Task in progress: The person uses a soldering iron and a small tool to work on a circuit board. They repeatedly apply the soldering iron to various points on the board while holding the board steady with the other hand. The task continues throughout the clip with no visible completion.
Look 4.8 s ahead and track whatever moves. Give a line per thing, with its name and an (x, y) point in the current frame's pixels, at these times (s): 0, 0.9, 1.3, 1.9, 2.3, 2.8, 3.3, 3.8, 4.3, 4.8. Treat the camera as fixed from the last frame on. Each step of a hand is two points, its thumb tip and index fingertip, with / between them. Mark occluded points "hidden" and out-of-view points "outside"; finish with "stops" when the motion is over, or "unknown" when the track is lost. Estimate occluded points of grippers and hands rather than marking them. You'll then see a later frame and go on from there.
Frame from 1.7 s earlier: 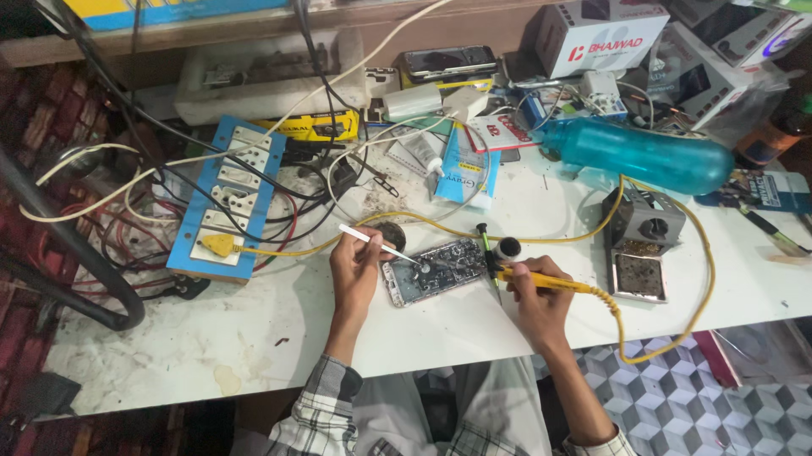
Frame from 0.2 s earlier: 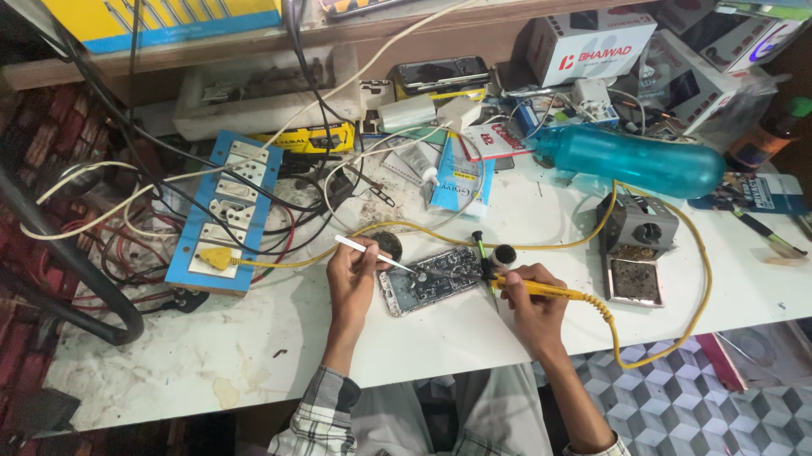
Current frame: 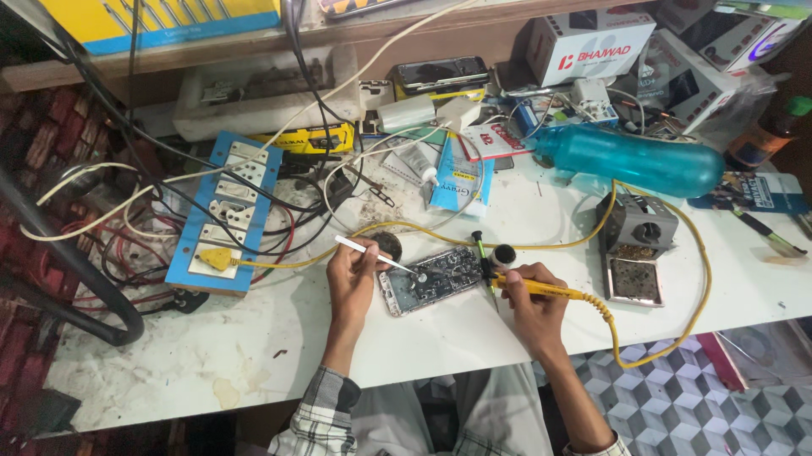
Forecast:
yellow soldering iron: (533, 286) (553, 274) (560, 281) (565, 294) (574, 298) (568, 301) (569, 299) (568, 300) (564, 293) (558, 290)
right hand: (512, 272)/(508, 280) (541, 256)/(539, 271) (546, 263)/(541, 278) (559, 277)/(552, 291) (571, 281)/(564, 295) (564, 283)/(560, 302) (564, 282)/(558, 297) (562, 282)/(557, 300) (557, 276)/(550, 292) (550, 272)/(543, 287)

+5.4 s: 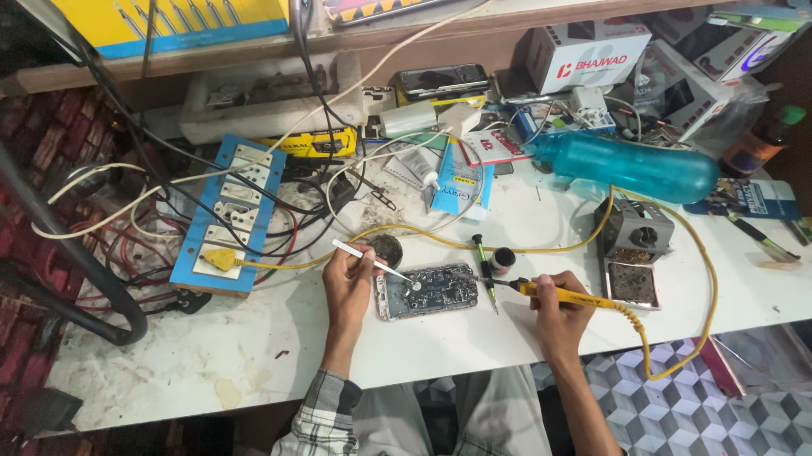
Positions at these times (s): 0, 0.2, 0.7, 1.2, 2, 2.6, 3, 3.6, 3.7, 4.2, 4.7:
right hand: (544, 276)/(538, 290) (545, 277)/(539, 290) (539, 279)/(535, 288) (539, 280)/(535, 291) (538, 281)/(535, 293) (538, 282)/(534, 293) (540, 283)/(533, 292) (535, 281)/(530, 292) stops

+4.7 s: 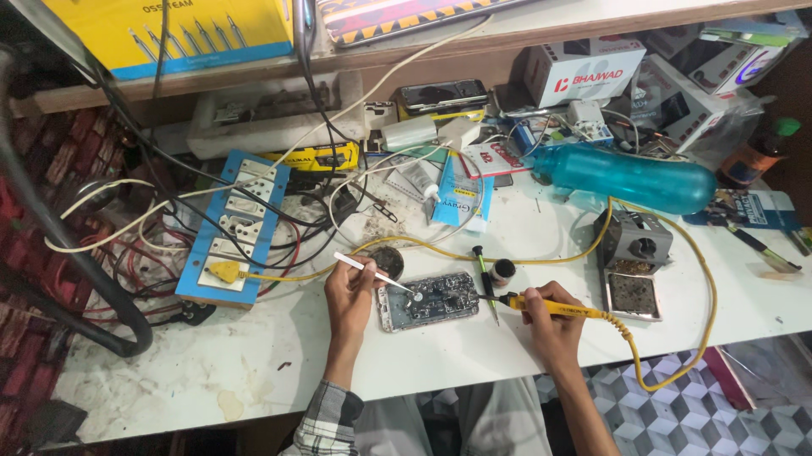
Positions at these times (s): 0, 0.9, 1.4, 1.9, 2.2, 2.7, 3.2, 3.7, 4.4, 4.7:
yellow soldering iron: (543, 307) (544, 303) (544, 301) (544, 300) (543, 301) (531, 293) (528, 294) stops
right hand: (531, 290)/(528, 306) (531, 287)/(531, 303) (532, 284)/(529, 302) (531, 284)/(528, 299) (533, 285)/(528, 298) (517, 277)/(513, 292) (513, 279)/(508, 291) (515, 277)/(509, 291) (507, 283)/(503, 293) (508, 283)/(504, 293)

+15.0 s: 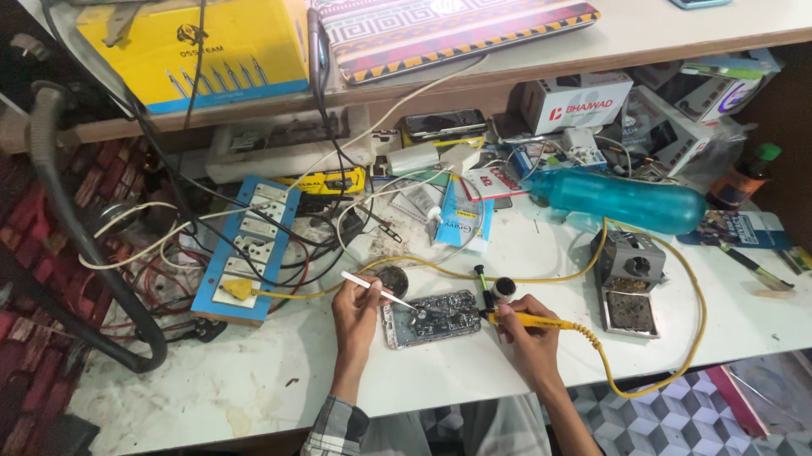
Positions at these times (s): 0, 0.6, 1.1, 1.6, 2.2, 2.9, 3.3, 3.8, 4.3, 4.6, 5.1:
yellow soldering iron: (524, 320) (523, 319) (526, 318) (525, 320) (525, 320) (524, 320) (521, 320) (540, 317) (563, 322) (556, 324) (553, 325)
right hand: (502, 306)/(501, 317) (502, 306)/(501, 312) (506, 305)/(503, 312) (504, 305)/(501, 316) (503, 306)/(500, 315) (503, 307)/(501, 316) (500, 308)/(498, 316) (527, 302)/(524, 312) (553, 307)/(549, 318) (545, 309)/(543, 320) (543, 309)/(540, 321)

